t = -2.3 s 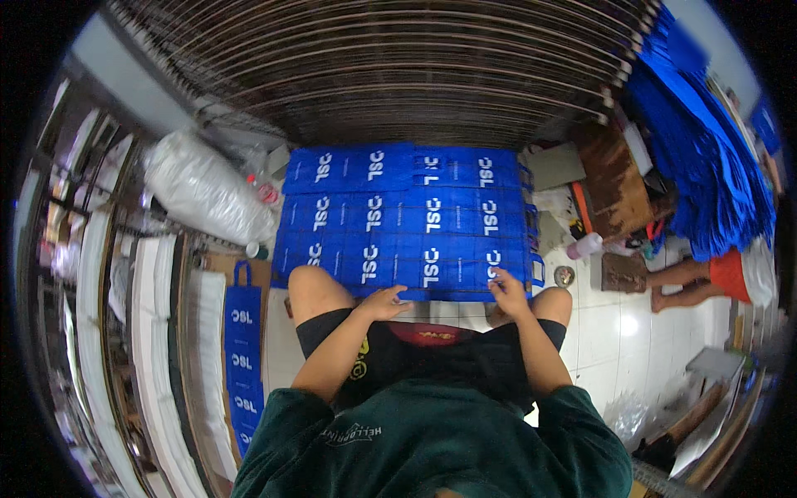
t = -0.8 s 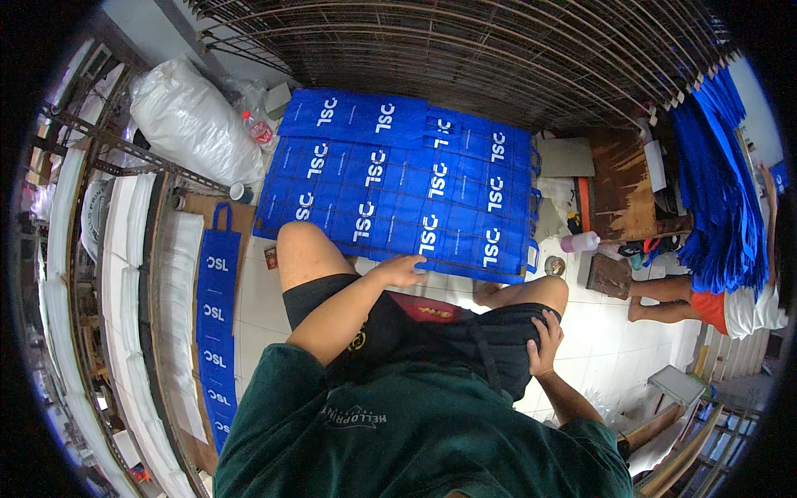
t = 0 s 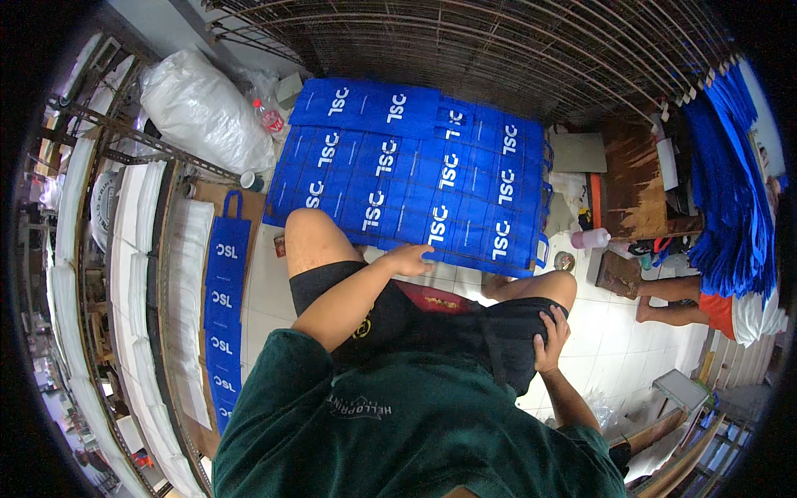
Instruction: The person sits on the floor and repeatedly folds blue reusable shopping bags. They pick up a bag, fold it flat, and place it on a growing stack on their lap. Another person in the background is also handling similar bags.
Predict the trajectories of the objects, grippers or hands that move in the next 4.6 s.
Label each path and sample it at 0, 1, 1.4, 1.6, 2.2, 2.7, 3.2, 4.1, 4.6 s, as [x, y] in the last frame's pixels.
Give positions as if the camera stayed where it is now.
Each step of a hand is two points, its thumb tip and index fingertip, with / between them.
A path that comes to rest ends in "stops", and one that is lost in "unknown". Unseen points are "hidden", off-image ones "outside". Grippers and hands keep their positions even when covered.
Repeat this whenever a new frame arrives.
blue OSL shopping bag: hidden hidden hidden hidden hidden [777, 217] [750, 195] [446, 152] [449, 119]
left hand: [433, 270]/[429, 251] [430, 268]/[429, 248] [418, 267]/[414, 249] [410, 266]/[405, 248] [385, 253]/[383, 238] [393, 245]/[390, 233] [581, 179]/[613, 219] [411, 147]/[409, 135] [352, 216]/[340, 195]
right hand: [537, 335]/[544, 315] [535, 333]/[542, 313] [545, 321]/[556, 306] [627, 291]/[633, 288] [778, 273]/[767, 267] [774, 251]/[770, 259] unknown

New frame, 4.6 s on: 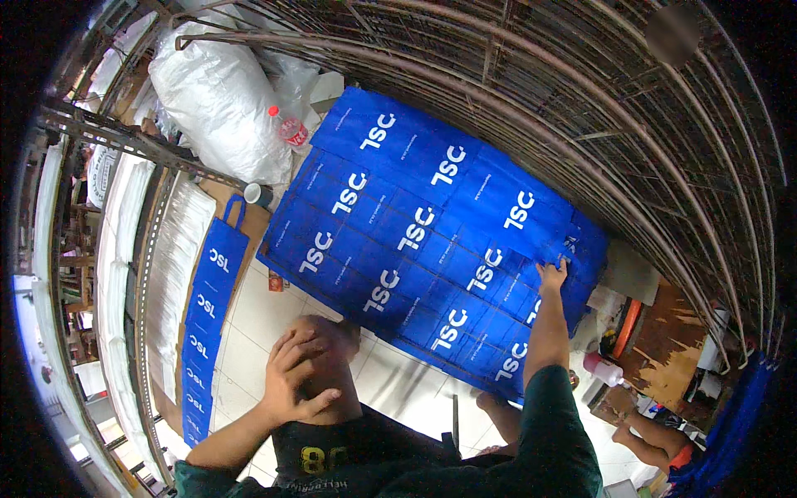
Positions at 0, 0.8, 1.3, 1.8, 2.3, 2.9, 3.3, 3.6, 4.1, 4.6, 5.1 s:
left hand: [338, 387]/[328, 350] [338, 370]/[328, 340] [334, 361]/[323, 338] [331, 346]/[323, 330] [392, 426]/[404, 398] [418, 399]/[418, 373] [414, 403]/[418, 377] [404, 390]/[405, 366] [405, 389]/[406, 367] [564, 467]/[567, 448] [473, 440]/[496, 428]
right hand: [546, 263]/[559, 253] [546, 259]/[557, 271] [508, 302]/[527, 300] [514, 355]/[527, 344] [586, 452]/[601, 440] outside unknown

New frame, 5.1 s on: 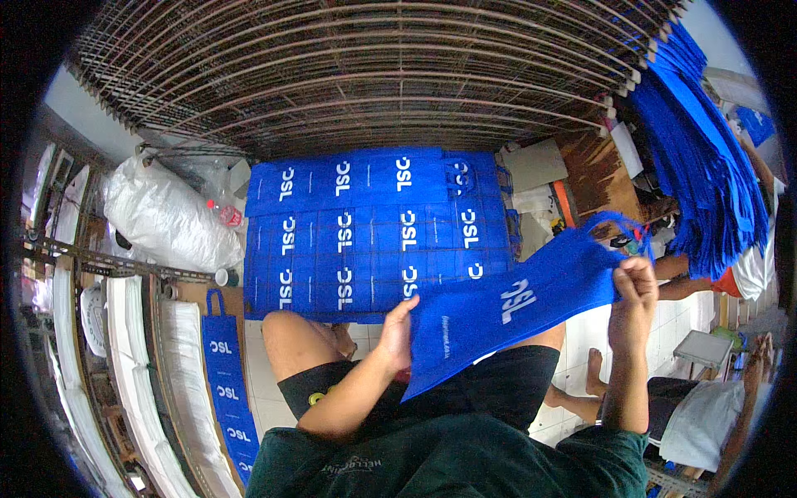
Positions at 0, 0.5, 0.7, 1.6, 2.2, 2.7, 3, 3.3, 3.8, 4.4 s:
blue OSL shopping bag: [508, 308] [478, 240] [474, 190] [455, 183] [452, 180] [460, 175] stops
left hand: [418, 299]/[445, 294] [428, 233]/[421, 216] [411, 195]/[392, 180] [320, 346]/[300, 332] [330, 337]/[312, 325] [332, 336]/[312, 323] [338, 338]/[319, 320] [415, 336]/[406, 305] [415, 328]/[404, 309] [384, 330]/[373, 313]
right hand: [618, 273]/[624, 267] [542, 247]/[538, 231] [528, 217]/[528, 196] [499, 204]/[503, 194] [490, 209]/[497, 199] [496, 213]/[499, 197] [500, 261]/[496, 241] [534, 321]/[538, 304] [526, 320]/[530, 311] [737, 238]/[741, 234]

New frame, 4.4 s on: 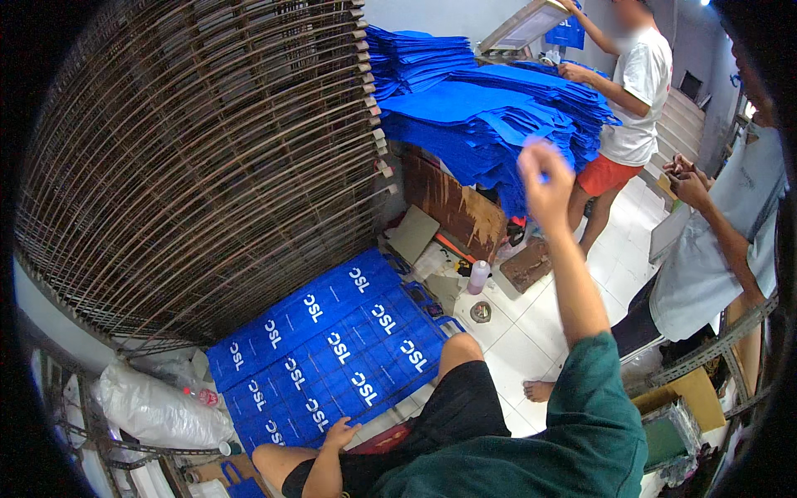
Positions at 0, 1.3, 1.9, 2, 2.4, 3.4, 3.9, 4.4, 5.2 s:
blue OSL shopping bag: hidden hidden [254, 398] [254, 399] [226, 392] [250, 394] stops
left hand: [363, 424]/[351, 417] [365, 356]/[409, 338] [258, 410]/[258, 407] [253, 410]/[251, 410] [235, 413]/[230, 411] [261, 419]/[245, 431] [263, 419]/[247, 431] [275, 440]/[260, 451] [290, 424]/[269, 405]

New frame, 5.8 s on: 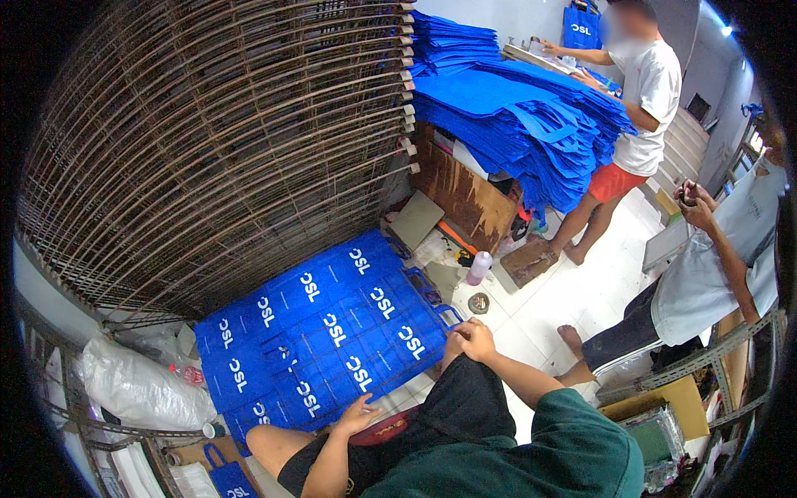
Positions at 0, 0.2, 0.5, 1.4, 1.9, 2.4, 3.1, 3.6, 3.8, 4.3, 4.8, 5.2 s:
right hand: [458, 336]/[459, 330] [457, 336]/[457, 330] [457, 336]/[457, 330] [454, 336]/[454, 330] [454, 336]/[454, 330] [454, 336]/[454, 330] [455, 337]/[455, 331] [454, 336]/[454, 331] [454, 336]/[454, 331] [460, 335]/[458, 329] [610, 113]/[607, 117] [558, 86]/[574, 89]

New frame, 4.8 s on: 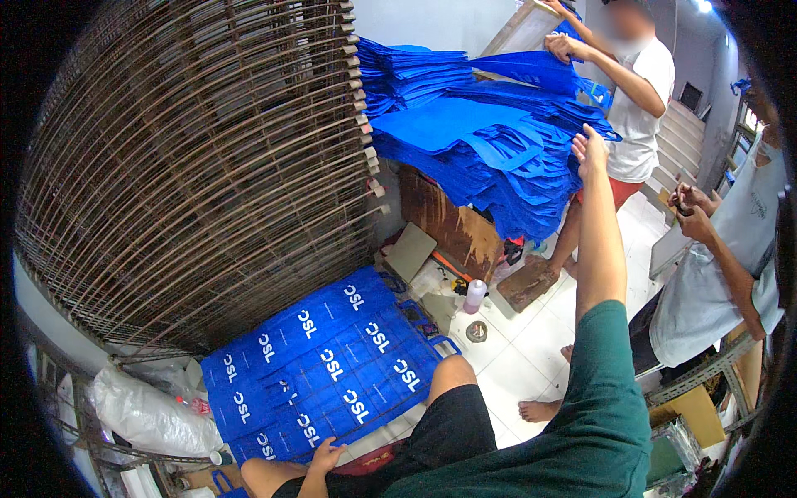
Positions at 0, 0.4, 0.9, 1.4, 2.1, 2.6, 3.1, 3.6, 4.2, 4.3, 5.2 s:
blue OSL shopping bag: hidden [460, 109] [484, 88] [412, 306] [302, 385] [275, 390] [281, 391] stops
left hand: [346, 448]/[333, 442] [344, 455]/[331, 448] [354, 386]/[343, 372] [296, 350]/[348, 338] [277, 417]/[277, 412] [258, 414]/[248, 410] [264, 419]/[260, 417] stops
right hand: [585, 124]/[584, 128] [527, 103]/[546, 103] [529, 40]/[534, 47] [460, 240]/[457, 223] [320, 312]/[322, 312] [331, 353]/[331, 348] [337, 360]/[338, 356] [336, 359]/[338, 356] [344, 360]/[345, 356] stops

